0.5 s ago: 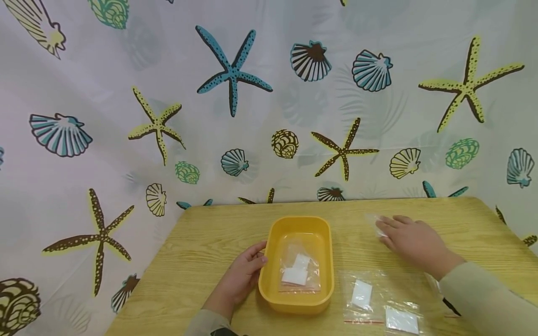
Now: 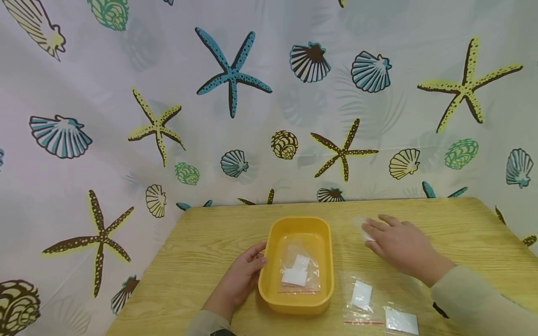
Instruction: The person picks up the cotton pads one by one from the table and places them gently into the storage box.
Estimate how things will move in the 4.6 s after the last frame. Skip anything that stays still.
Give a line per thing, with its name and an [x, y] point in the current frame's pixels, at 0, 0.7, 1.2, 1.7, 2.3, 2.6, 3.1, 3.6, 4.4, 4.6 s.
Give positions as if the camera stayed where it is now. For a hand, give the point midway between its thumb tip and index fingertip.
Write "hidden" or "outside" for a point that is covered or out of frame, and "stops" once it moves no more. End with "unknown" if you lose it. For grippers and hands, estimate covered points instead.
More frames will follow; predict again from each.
cotton pad in clear zip bag: [367, 231] [347, 235] [328, 239] [313, 242] [300, 248] [302, 252] [305, 256] stops
right hand: [341, 228] [323, 232] [307, 235] [292, 238] [281, 240] [281, 241] [289, 241] [299, 243] [326, 253] [332, 261]

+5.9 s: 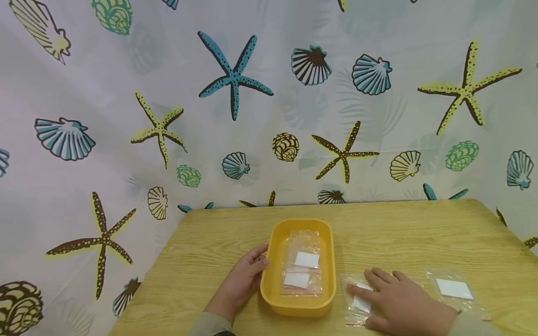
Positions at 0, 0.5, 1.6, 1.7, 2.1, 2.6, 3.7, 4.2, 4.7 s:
cotton pad in clear zip bag: [362, 301] [366, 294] [364, 279] [363, 275] [354, 267] [335, 264] [305, 252] [302, 249] [304, 255]
right hand: [330, 291] [334, 286] [337, 268] [336, 265] [329, 256] [312, 253] [289, 243] [283, 239] [284, 242]

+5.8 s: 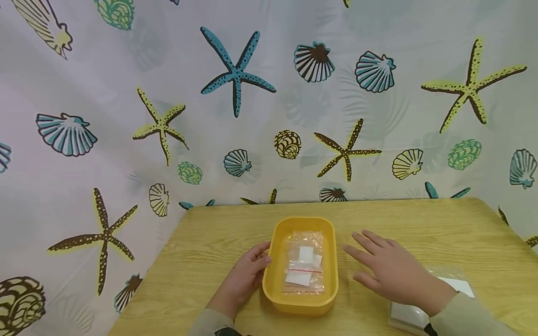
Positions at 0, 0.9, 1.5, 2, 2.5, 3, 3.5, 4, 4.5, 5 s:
cotton pad in clear zip bag: [408, 314] [408, 314] [408, 314] [407, 307] [406, 302] [407, 297] [406, 293] [406, 295] [400, 294] [398, 289]
right hand: [325, 251] [368, 270] [379, 284] [380, 295] [378, 291] [378, 286] [378, 282] [381, 279] [373, 285] [372, 277]

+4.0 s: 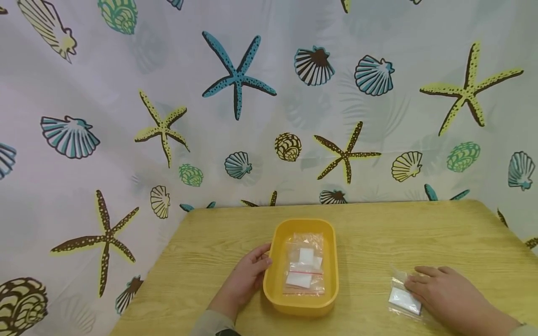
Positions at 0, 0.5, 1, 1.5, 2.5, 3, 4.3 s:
cotton pad in clear zip bag: [406, 296] [400, 295] [399, 290] [396, 283] [344, 249] [316, 251] [300, 266]
right hand: [381, 281] [374, 287] [372, 279] [372, 274] [327, 241] [304, 234] [297, 235]

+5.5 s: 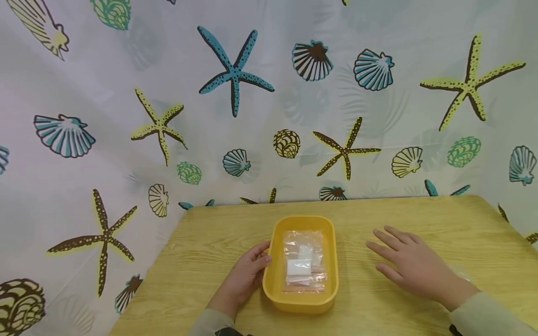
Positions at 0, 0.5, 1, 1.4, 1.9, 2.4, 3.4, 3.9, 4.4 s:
cotton pad in clear zip bag: [461, 274] [461, 274] [461, 274] [461, 274] [454, 287] [455, 286] [439, 260] [396, 245] [347, 239]
right hand: [346, 246] [369, 254] [390, 265] [406, 269] [415, 278] [415, 273] [404, 255] [366, 241] [323, 234]

